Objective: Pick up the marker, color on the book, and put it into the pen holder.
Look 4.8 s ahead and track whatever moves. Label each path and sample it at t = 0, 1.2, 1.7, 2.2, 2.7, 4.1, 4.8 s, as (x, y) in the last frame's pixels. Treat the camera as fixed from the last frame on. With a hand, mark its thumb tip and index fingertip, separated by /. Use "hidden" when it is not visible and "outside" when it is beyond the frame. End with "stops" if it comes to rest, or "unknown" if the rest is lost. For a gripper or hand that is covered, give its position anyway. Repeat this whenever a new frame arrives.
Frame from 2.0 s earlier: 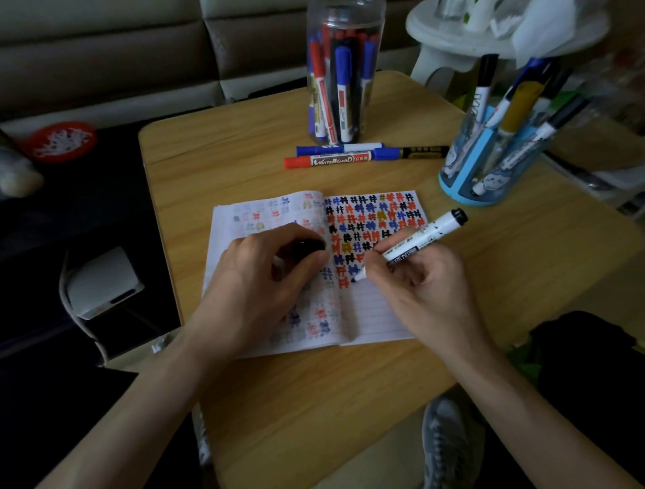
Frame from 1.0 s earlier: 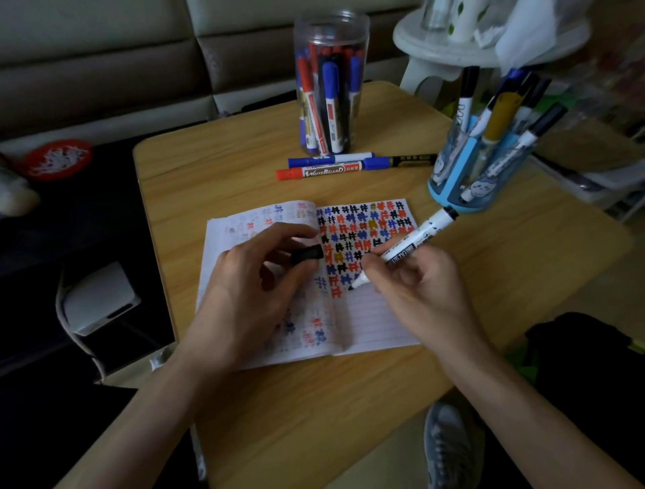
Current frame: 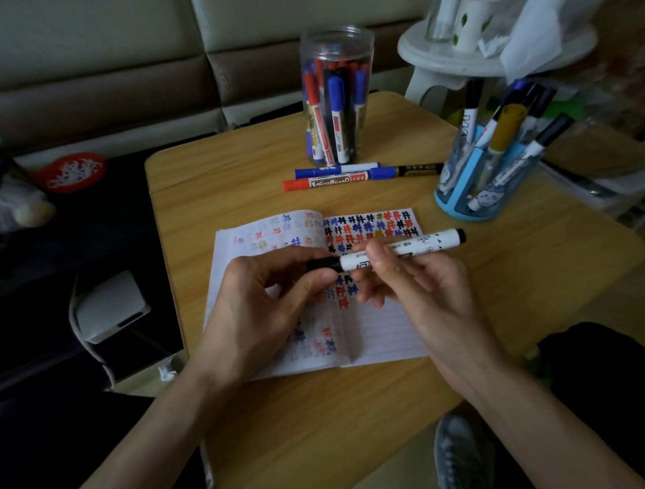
white marker with black cap: (391, 250) (579, 235) outside hidden hidden hidden hidden
red whiteboard marker: (328, 180) (328, 180) (328, 180) (328, 180) (328, 180) (391, 240) (420, 243)
left hand: (329, 274)/(336, 254) (498, 281)/(477, 252) outside (493, 263)/(502, 248) (311, 199)/(310, 175) (344, 257)/(351, 244) (322, 263)/(328, 248)
right hand: (375, 256)/(358, 265) (566, 222)/(557, 213) outside outside (396, 198)/(396, 189) (359, 238)/(353, 256) (382, 252)/(379, 254)

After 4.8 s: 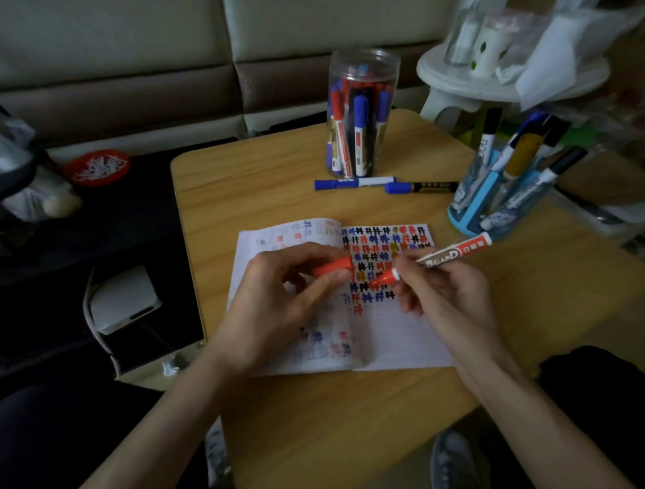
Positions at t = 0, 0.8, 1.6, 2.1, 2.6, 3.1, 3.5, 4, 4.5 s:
red whiteboard marker: (433, 259) (429, 277) (429, 278) (427, 280) (432, 277) (446, 267) (411, 276) (412, 280) (405, 256)
left hand: (345, 273)/(349, 259) (353, 292)/(355, 272) (354, 292)/(355, 274) (355, 291)/(358, 274) (356, 290)/(357, 272) (362, 300)/(355, 273) (366, 293)/(361, 276) (370, 288)/(365, 277) (370, 277)/(366, 261)
right hand: (399, 266)/(395, 267) (389, 285)/(391, 285) (392, 286)/(394, 290) (389, 287)/(390, 292) (395, 284)/(397, 290) (411, 270)/(407, 270) (390, 283)/(384, 278) (387, 288)/(382, 287) (413, 261)/(419, 230)

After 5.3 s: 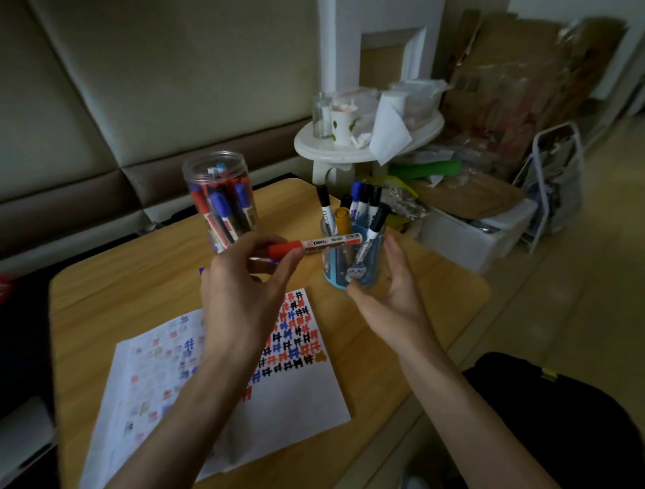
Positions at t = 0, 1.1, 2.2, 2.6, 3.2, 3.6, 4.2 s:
red whiteboard marker: (314, 244) (353, 204) (353, 208) (350, 230) (344, 244) stops
blue and white marker: (237, 262) (237, 262) (237, 262) (237, 262) (237, 262) (243, 263) (287, 315)
left hand: (303, 251)/(292, 239) (356, 190)/(345, 158) (357, 196)/(346, 165) (356, 221)/(341, 181) (280, 242)/(270, 216) (223, 276)/(220, 266) (254, 350)/(261, 329)
right hand: (343, 277)/(385, 223) (342, 279)/(379, 227) (347, 277)/(385, 223) (347, 277)/(385, 226) (348, 279)/(374, 248) (333, 288)/(352, 255) (274, 305)/(279, 331)

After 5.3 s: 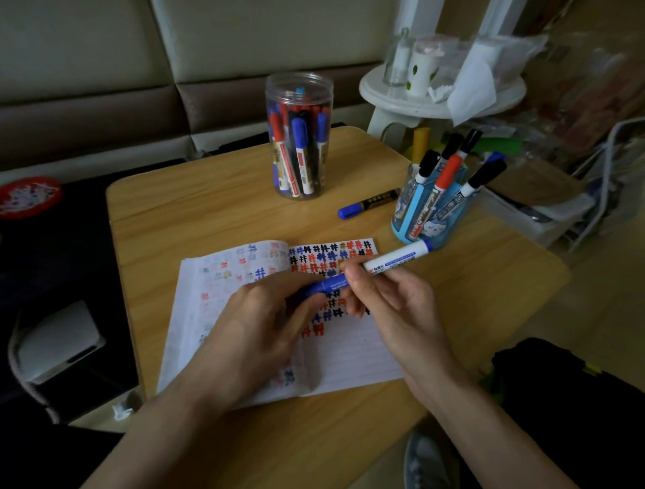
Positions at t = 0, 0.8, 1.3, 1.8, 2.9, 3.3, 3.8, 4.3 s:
blue and white marker: (365, 269) (452, 256) (386, 287) (378, 292) (377, 296) (379, 294) (369, 293) (370, 303)
left hand: (325, 296)/(337, 283) (263, 284)/(268, 298) (308, 308)/(307, 298) (304, 307)/(303, 297) (298, 311)/(304, 278) (304, 308)/(307, 287) (308, 311)/(311, 292) (310, 309)/(316, 300)
right hand: (351, 273)/(343, 272) (427, 252)/(418, 270) (350, 295)/(356, 303) (344, 302)/(348, 306) (344, 308)/(347, 310) (345, 307)/(349, 309) (349, 301)/(347, 292) (344, 316)/(344, 303)

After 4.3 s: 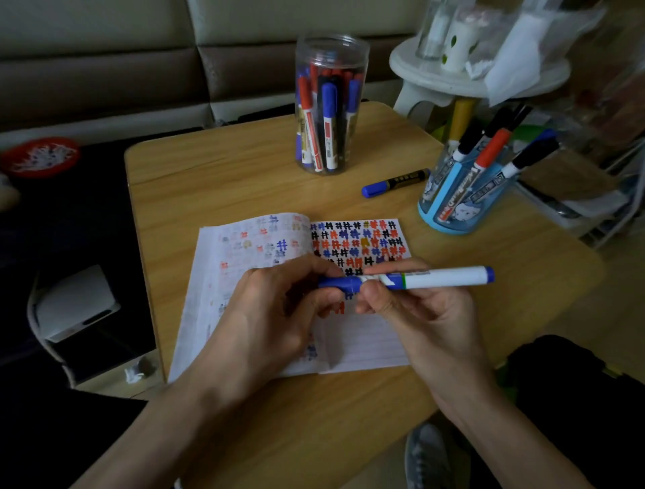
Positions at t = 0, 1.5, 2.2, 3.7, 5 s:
black and gold marker with blue cap: (396, 182) (396, 182) (396, 182) (423, 253) (406, 268)
left hand: (337, 283)/(343, 275) (548, 319)/(564, 308) (385, 207)/(377, 178) (322, 296)/(320, 278) (324, 301)/(320, 283)
right hand: (372, 293)/(371, 280) outside (427, 249)/(434, 226) (399, 254)/(392, 266) (363, 285)/(377, 295)

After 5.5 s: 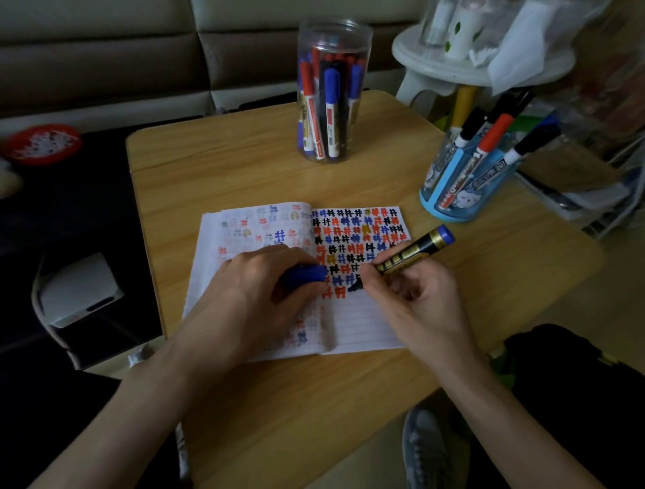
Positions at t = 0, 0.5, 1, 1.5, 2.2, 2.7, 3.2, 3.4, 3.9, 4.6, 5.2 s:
black and gold marker with blue cap: (404, 257) (406, 256) (412, 254) (426, 246) (385, 257) (382, 255) (389, 180) (426, 152) (470, 117) (469, 132) (465, 175)
left hand: (326, 282)/(322, 266) (322, 283)/(321, 267) (323, 282)/(320, 267) (318, 270)/(328, 247) (332, 275)/(341, 257) (329, 271)/(339, 259) (386, 187)/(381, 170) (440, 141)/(439, 125) (545, 65)/(528, 53) (533, 84)/(532, 63) (508, 148)/(517, 116)
right hand: (362, 271)/(374, 284) (366, 268)/(374, 281) (370, 266)/(375, 270) (384, 254)/(386, 253) (375, 263)/(369, 269) (366, 267)/(362, 274) (462, 211)/(501, 173) (459, 205)/(522, 160) (474, 197)/(527, 154) (472, 198)/(523, 154) (473, 199)/(521, 156)

